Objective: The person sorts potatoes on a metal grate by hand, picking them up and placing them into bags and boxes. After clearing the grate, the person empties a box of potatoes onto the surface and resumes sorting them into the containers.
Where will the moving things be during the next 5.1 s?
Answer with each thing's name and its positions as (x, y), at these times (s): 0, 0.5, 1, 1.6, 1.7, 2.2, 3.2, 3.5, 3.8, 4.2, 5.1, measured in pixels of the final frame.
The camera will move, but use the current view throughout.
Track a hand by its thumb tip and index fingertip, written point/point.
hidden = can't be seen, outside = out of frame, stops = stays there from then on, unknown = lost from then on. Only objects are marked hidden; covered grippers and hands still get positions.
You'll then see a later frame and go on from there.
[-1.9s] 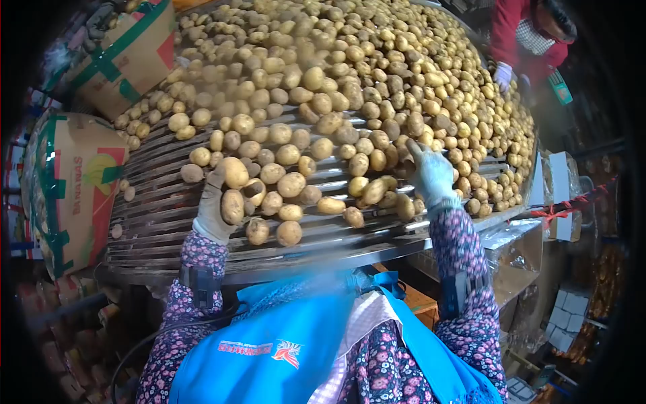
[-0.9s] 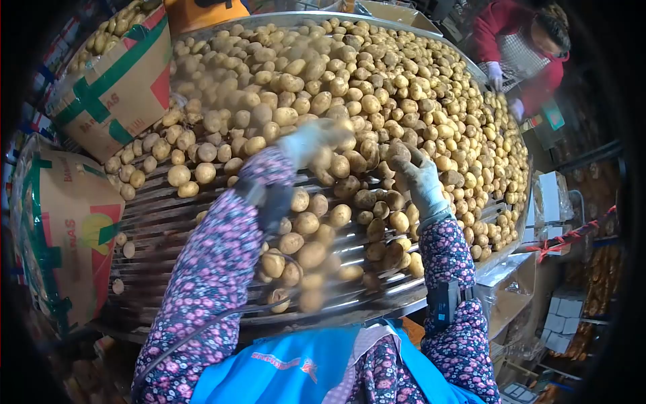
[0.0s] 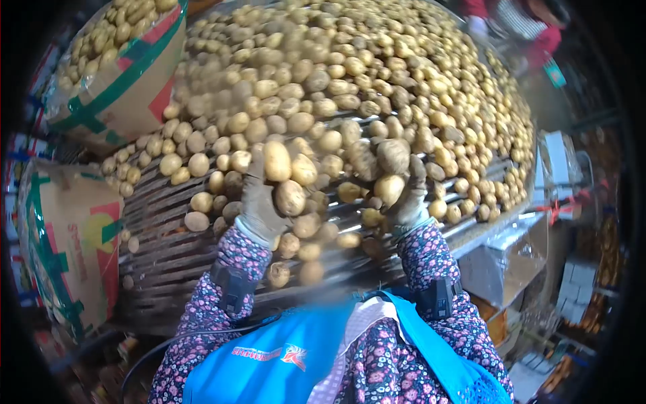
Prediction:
cardboard banana box with green tape: (119, 81) (119, 81) (119, 81) (119, 81) (119, 81) (161, 38) outside outside outside (105, 93) (40, 157)
handful of yellow potatoes: (284, 180) (461, 268) (540, 257) hidden hidden hidden hidden hidden hidden hidden hidden
handful of dirty potatoes: (384, 168) (481, 280) (524, 277) hidden hidden hidden hidden hidden hidden hidden hidden
clear plastic liner with green tape: hidden (321, 20) (321, 20) (321, 20) (321, 20) (310, 14) (415, 84) (406, 72) (394, 77) outside hidden
left hand: (252, 149)/(296, 138) (481, 260)/(476, 253) (547, 264)/(538, 256) (212, 177)/(218, 165) (157, 183)/(163, 169) (136, 113)/(149, 101) outside unknown
right hand: (418, 151)/(376, 138) (500, 283)/(479, 258) (537, 273)/(531, 267) (443, 175)/(443, 151) (349, 164)/(345, 132) (171, 120)/(189, 117) (454, 42)/(447, 28) (441, 45)/(440, 36) (432, 38)/(419, 30) (178, 169)/(180, 147) (212, 123)/(163, 77)

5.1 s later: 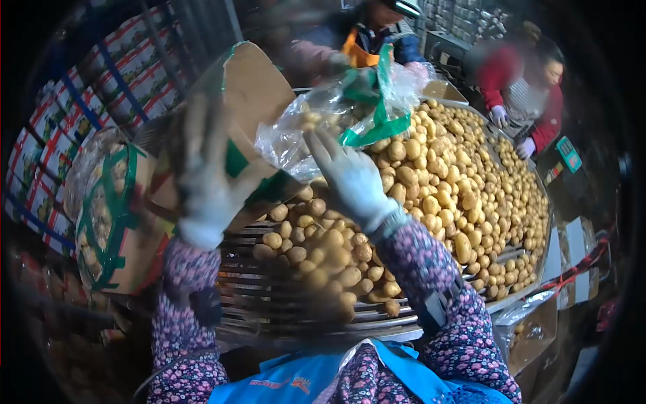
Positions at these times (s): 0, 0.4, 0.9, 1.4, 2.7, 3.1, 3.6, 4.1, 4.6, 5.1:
cardboard banana box with green tape: (232, 136) (243, 135) (223, 180) (144, 319) (79, 369) (79, 369) hidden hidden hidden hidden
large long potato: hidden hidden hidden hidden hidden hidden (464, 249) (464, 249) (461, 251) (359, 305)
left hand: (253, 161)/(223, 109) (221, 200)/(214, 180) (215, 291)/(207, 273) (220, 375)/(197, 339) (191, 364)/(193, 362) (184, 336)/(191, 332) (229, 298)/(212, 281) (305, 304)/(298, 281) (322, 294)/(315, 284) (370, 284)/(377, 294)
right hand: (326, 179)/(310, 142) (287, 231)/(279, 219) (277, 286)/(257, 275) outside (190, 363)/(183, 354) (314, 349)/(306, 334) (345, 341)/(346, 328) (435, 288)/(439, 273) (463, 248)/(464, 239) (418, 246)/(436, 226)

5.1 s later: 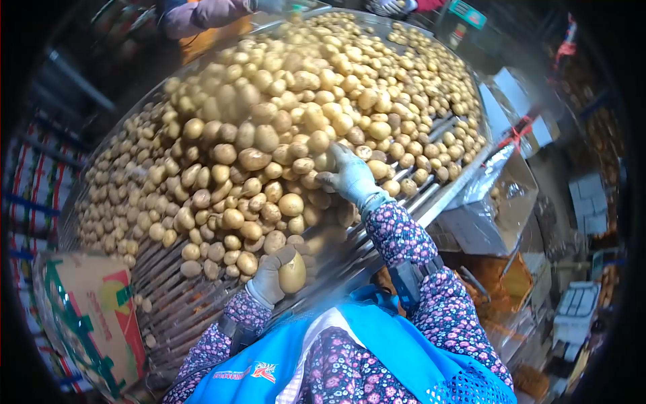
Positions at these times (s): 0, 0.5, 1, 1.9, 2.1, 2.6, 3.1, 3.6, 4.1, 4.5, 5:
large long potato: (292, 273) (297, 269) (312, 258) (244, 288) (243, 286) (242, 288) (328, 259) (339, 257) (339, 251) (343, 255) (340, 259)
round pale potato: (326, 160) (420, 196) (460, 308) hidden hidden hidden hidden hidden hidden hidden hidden
left hand: (289, 246)/(306, 249) (295, 240)/(306, 242) (312, 231)/(321, 229) (234, 266)/(238, 256) (232, 262)/(237, 250) (222, 268)/(228, 254) (266, 226)/(256, 203) (204, 203)/(189, 186) (291, 222)/(269, 196) (247, 272)/(236, 258) (178, 238)/(173, 237)
right hand: (323, 174)/(331, 143) (442, 198)/(415, 181) (464, 303)/(468, 297) (256, 155)/(254, 135) (260, 189)/(246, 162) (303, 245)/(281, 220) (335, 250)/(315, 249) (348, 239)/(325, 241) (345, 229)/(322, 234) (346, 223)/(324, 234) (336, 230)/(323, 241)

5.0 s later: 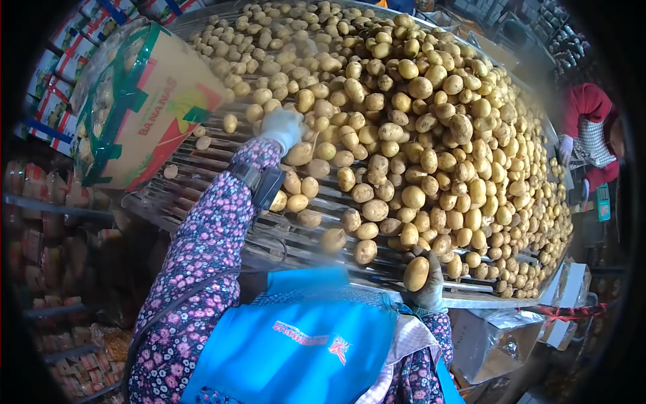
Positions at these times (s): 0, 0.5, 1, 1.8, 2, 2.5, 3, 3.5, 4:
large long potato: (416, 274) (416, 273) (415, 273) (418, 279) (422, 290) (438, 367) (376, 402) (377, 390) outside
oblong yellow potato: hidden hidden hidden hidden (365, 176) (460, 353) hidden hidden hidden
small potatoes with a twig: hidden hidden hidden hidden (334, 186) (427, 294) (408, 344) (414, 359) (407, 368)
left hand: (303, 125)/(296, 119) (281, 110)/(286, 108) (335, 123)/(329, 107) (329, 151)/(330, 136) (360, 186)/(369, 163) (445, 283)/(446, 286) (430, 345)/(417, 347) (413, 363)/(417, 362) (419, 370)/(413, 372)
right hand: (435, 252)/(417, 248) (435, 252)/(416, 250) (435, 253)/(416, 249) (440, 259)/(419, 252) (418, 280)/(422, 256) (460, 359)/(456, 342) outside/(395, 398) (400, 388)/(393, 379) outside

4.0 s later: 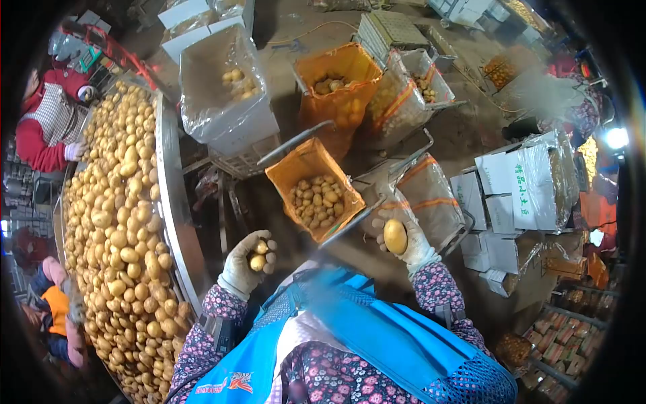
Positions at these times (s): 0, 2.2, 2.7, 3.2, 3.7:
left hand: (253, 235)/(264, 235) (228, 276)/(224, 266) (450, 262)/(447, 238) (437, 250)/(434, 238) (429, 258)/(425, 256)
right hand: (393, 214)/(383, 211) (400, 180)/(389, 184) (512, 276)/(504, 272) (528, 206)/(520, 204) (498, 128)/(488, 131)

